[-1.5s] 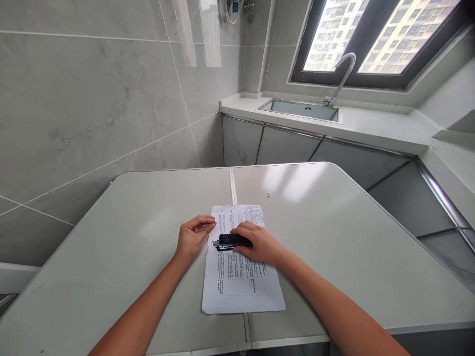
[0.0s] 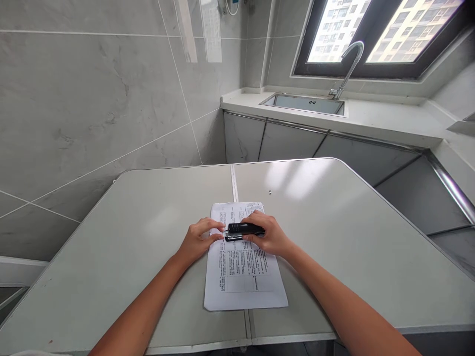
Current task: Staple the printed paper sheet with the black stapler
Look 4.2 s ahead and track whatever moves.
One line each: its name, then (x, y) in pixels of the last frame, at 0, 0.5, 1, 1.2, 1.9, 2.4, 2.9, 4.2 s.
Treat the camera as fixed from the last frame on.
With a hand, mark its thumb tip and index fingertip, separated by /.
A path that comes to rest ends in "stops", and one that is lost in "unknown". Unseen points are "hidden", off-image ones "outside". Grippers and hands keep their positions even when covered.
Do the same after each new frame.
black stapler: (244, 231) (253, 217) (280, 217) (274, 217) (268, 217) (263, 218) (261, 219) (227, 238)
left hand: (223, 235)/(225, 231) (228, 235)/(231, 223) (231, 243)/(232, 222) (231, 246)/(234, 225) (232, 251)/(234, 229) (233, 252)/(235, 230) (233, 253)/(235, 230) (197, 211)/(202, 218)
right hand: (243, 236)/(241, 229) (254, 220)/(254, 211) (277, 221)/(273, 214) (270, 221)/(262, 211) (265, 220)/(254, 213) (262, 220)/(251, 216) (261, 222)/(252, 221) (230, 243)/(219, 230)

